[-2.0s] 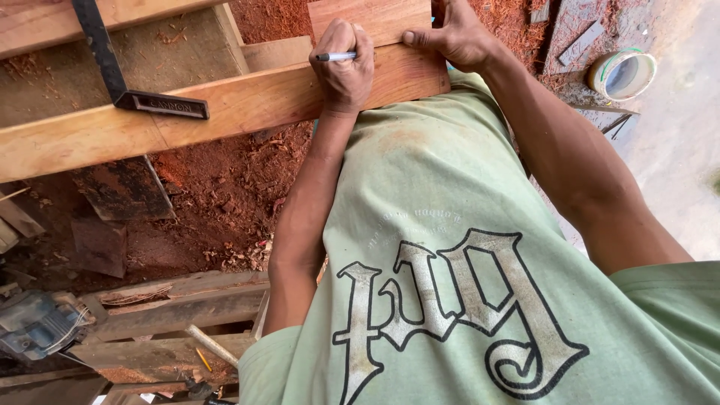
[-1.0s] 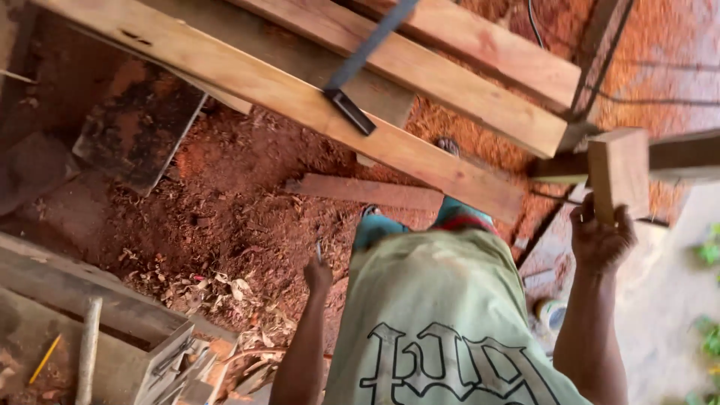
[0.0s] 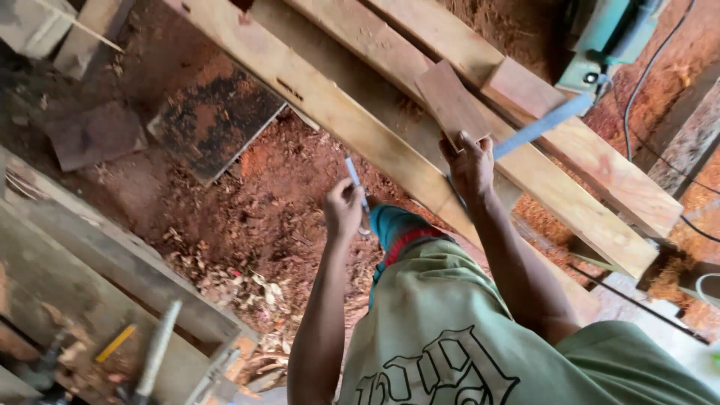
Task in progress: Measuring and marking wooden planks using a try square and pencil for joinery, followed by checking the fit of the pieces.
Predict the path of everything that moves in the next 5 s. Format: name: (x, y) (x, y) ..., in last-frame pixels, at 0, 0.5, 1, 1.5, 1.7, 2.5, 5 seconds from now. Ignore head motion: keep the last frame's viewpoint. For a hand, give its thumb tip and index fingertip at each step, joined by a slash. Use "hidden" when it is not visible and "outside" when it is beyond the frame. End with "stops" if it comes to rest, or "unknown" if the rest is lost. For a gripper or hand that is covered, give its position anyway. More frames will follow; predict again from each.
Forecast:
pen with silver barrel: (354, 180) (366, 77) (367, 28) outside outside outside outside
short wooden block with curved line: (452, 101) (430, 69) (421, 54) (421, 46) (428, 28) stops
left hand: (359, 188)/(356, 180) (361, 93)/(362, 90) (358, 51)/(360, 47) (383, 4)/(391, 4) outside outside outside
right hand: (460, 132)/(472, 131) (423, 107)/(446, 107) (414, 92)/(445, 93) (390, 77)/(429, 94) (382, 70)/(435, 85) (506, 46)/(540, 60) unknown

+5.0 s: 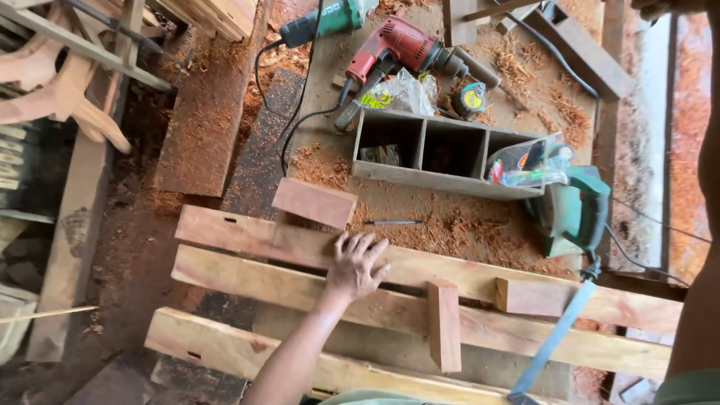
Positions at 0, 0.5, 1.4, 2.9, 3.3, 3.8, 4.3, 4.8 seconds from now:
wooden marking gauge with long stem: hidden (470, 104) outside (301, 370) (389, 317) (389, 337) (390, 331) (393, 295)
short wooden block with curved line: (444, 325) (444, 325) (444, 325) (426, 298) (433, 309) (431, 309) (429, 309) (436, 311)
left hand: (388, 267)/(387, 241) (374, 259)/(371, 246) outside (343, 373)/(338, 339) (423, 332)/(420, 298) (421, 353)/(423, 328) (424, 345)/(424, 321) (430, 305)/(426, 280)

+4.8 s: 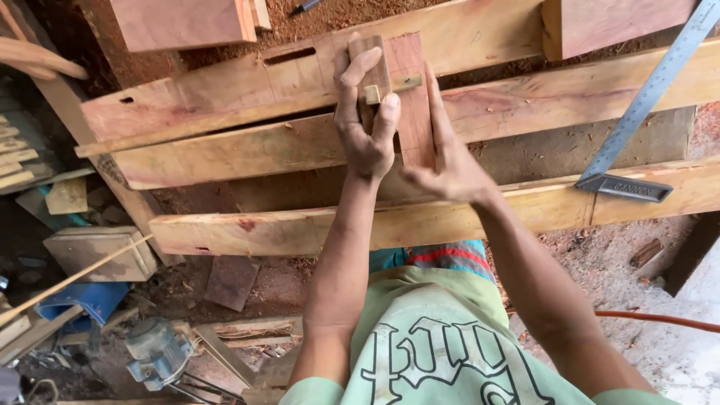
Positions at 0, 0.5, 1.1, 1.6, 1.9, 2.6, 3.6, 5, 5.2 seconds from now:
wooden marking gauge with long stem: (332, 101) (328, 66) (248, 171) (322, 142) (353, 117) (363, 150) (361, 102) (266, 257) (268, 276)
short wooden block with curved line: (412, 101) (409, 99) (417, 86) (436, 122) (431, 94) (435, 93) (439, 86) outside outside
left hand: (393, 95)/(379, 57) (391, 69)/(381, 31) (309, 158)/(286, 120) (387, 145)/(370, 104) (416, 123)/(408, 77) (415, 162)/(411, 126) (420, 103)/(409, 62) (313, 248)/(295, 219) (314, 262)/(291, 232)
right hand: (400, 152)/(436, 64) (400, 163)/(434, 84) (447, 61)/outside (408, 160)/(458, 115) (411, 138)/(453, 83) (481, 49)/(486, 20) (455, 34)/(451, 28) (410, 7)/outside (451, 13)/outside

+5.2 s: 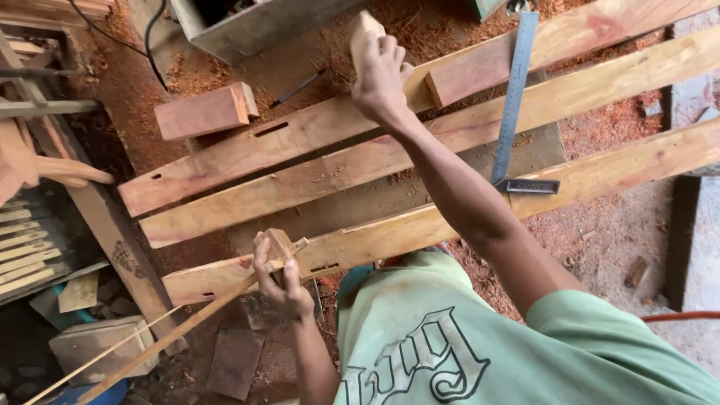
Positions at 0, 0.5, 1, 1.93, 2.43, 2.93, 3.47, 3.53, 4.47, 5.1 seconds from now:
wooden marking gauge with long stem: (254, 276) (252, 279) (242, 292) (266, 192) (267, 195) (262, 177) (249, 150) (248, 149) (260, 192) (267, 182)
short wooden block with curved line: (364, 43) (357, 100) stops
short wooden block: (467, 71) (467, 71) (418, 103) (319, 152) (306, 159) (314, 152) (303, 153) (302, 153) (317, 155) (308, 152)
left hand: (291, 262)/(271, 240) (289, 274)/(272, 251) (279, 285)/(265, 261) (306, 181)/(288, 157) (302, 187)/(294, 165) (296, 169)/(287, 147) (286, 135)/(268, 114) (286, 135)/(266, 113) (297, 179)/(278, 157) (299, 171)/(281, 148)
right hand: (370, 83)/(370, 34) (441, 35)/(524, 66) (392, 119)/(419, 104) (340, 210)/(336, 146) (306, 116)/(296, 117) (319, 115)/(310, 113) (309, 118)/(301, 114) (309, 117)/(301, 114) (326, 192)/(336, 154) (308, 111)/(301, 114)

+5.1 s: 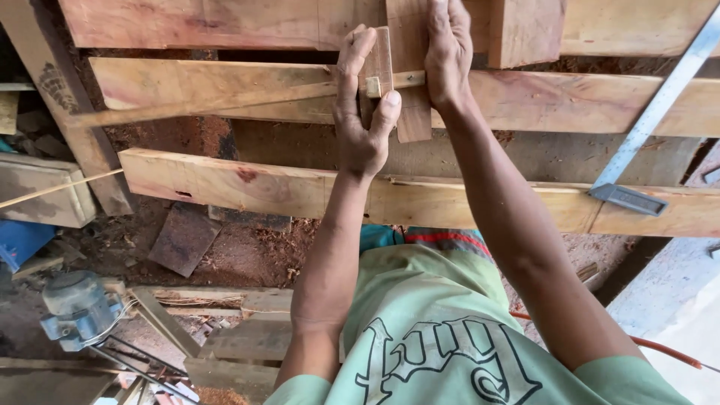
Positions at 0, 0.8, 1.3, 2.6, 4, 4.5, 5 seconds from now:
wooden marking gauge with long stem: (333, 89) (327, 89) outside (118, 210) (340, 106) (334, 4) outside
short wooden block: (409, 65) (409, 58) (405, 61) (625, 37) stops
short reddish wooden block: hidden hidden hidden outside (417, 43) (419, 39) (418, 49)
left hand: (391, 93)/(372, 40) (392, 98)/(378, 51) outside (164, 198)/(138, 167) (398, 113)/(388, 69) (399, 19)/outside outside

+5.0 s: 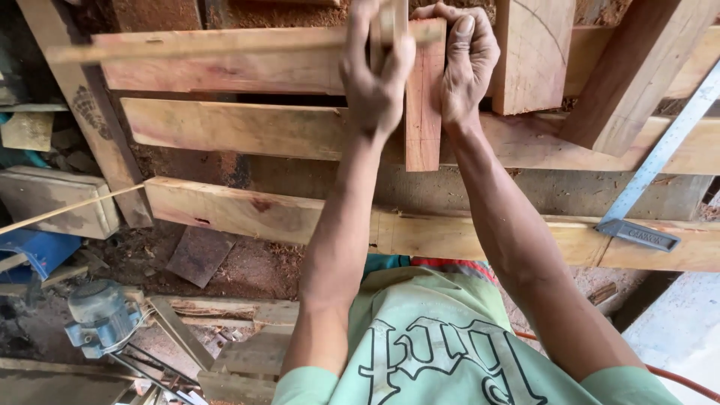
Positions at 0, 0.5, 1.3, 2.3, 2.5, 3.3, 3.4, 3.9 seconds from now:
wooden marking gauge with long stem: (340, 38) (201, 161) (358, 123) (356, 64) (354, 59) (236, 110) (218, 149) (163, 240)
short reddish wooden block: (424, 94) (436, 74) (438, 101) (436, 100) (436, 100) (428, 80) (455, 89) (569, 87)
left hand: (405, 41)/outside (270, 154)/(235, 103) (415, 137)/(405, 85) (418, 76)/(410, 31) (417, 75)/(410, 26) (305, 99)/(273, 40) (278, 140)/(245, 88) (207, 231)/(184, 202)
right hand: (467, 18)/(440, 17) (451, 63)/outside (454, 155)/(474, 83) (477, 45)/(457, 39) (478, 45)/(457, 33) (419, 111)/(465, 44) (453, 112)/(499, 52) (341, 21)/outside

